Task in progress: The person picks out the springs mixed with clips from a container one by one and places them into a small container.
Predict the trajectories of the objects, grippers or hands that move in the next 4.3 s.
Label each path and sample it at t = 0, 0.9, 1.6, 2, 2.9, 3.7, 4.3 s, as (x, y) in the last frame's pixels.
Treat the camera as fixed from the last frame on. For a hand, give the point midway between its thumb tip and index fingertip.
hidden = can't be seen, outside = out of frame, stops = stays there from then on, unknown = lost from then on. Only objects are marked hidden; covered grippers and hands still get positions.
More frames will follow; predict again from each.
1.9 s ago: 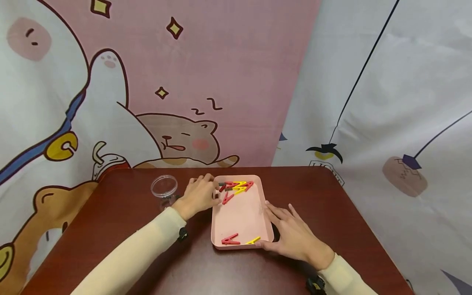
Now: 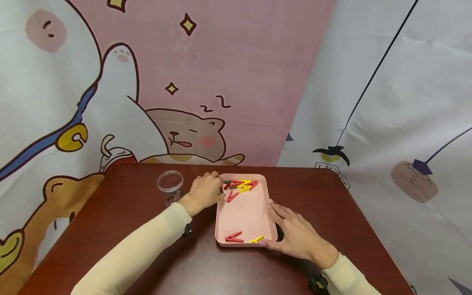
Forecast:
small brown spring: (221, 190) (219, 184) (204, 176) (192, 175) (176, 177) hidden hidden
left hand: (228, 193) (225, 185) (210, 178) (198, 176) (181, 179) (180, 178) (177, 179)

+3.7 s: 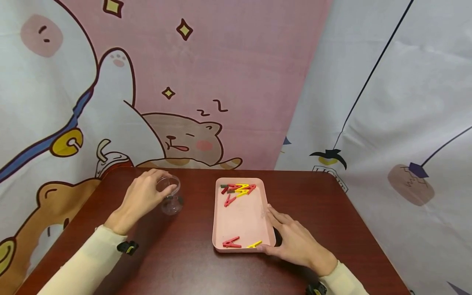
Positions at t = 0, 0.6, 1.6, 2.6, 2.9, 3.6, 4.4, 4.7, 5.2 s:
left hand: (176, 183) (174, 183) (193, 183) (217, 186) (220, 185) (226, 185) (230, 186) (233, 187) (232, 191)

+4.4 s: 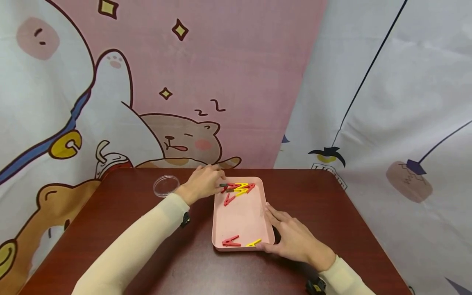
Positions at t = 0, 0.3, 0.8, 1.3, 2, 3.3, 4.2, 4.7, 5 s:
left hand: (229, 185) (232, 186) (231, 191) (229, 190) (229, 188) (227, 191) stops

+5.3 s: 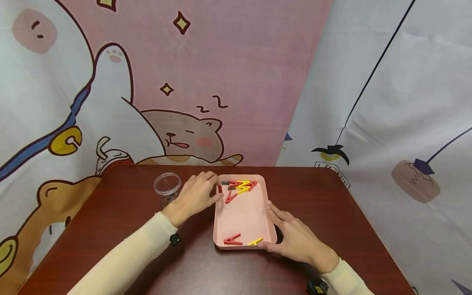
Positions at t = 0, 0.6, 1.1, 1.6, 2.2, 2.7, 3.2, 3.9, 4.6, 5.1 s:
small red spring: (220, 189) (213, 186) (201, 181) (186, 177) (173, 179) (173, 179) (173, 207) (173, 207) hidden hidden
left hand: (226, 191) (218, 187) (207, 183) (191, 179) (177, 181) (177, 181) (177, 177) (179, 178) (199, 182) (216, 186)

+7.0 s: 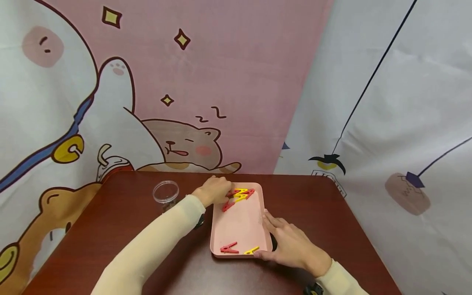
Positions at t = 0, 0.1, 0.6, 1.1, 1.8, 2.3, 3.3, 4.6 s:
small brown spring: (230, 197) (230, 196) (231, 197) (231, 197) (229, 197) (227, 197) (201, 185) (171, 187)
left hand: (235, 198) (235, 197) (236, 198) (235, 199) (235, 200) (234, 197) (205, 189) (176, 188)

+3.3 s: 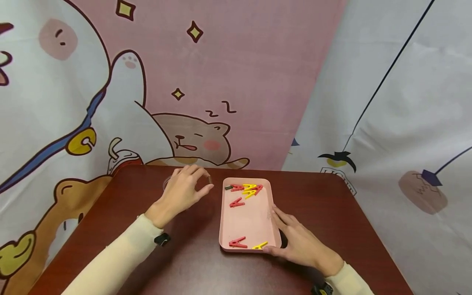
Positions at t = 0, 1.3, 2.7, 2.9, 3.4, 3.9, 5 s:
small brown spring: (210, 180) (181, 181) hidden hidden hidden hidden hidden
left hand: (215, 184) (186, 182) (198, 182) (204, 182) (217, 184) (227, 184) (235, 187)

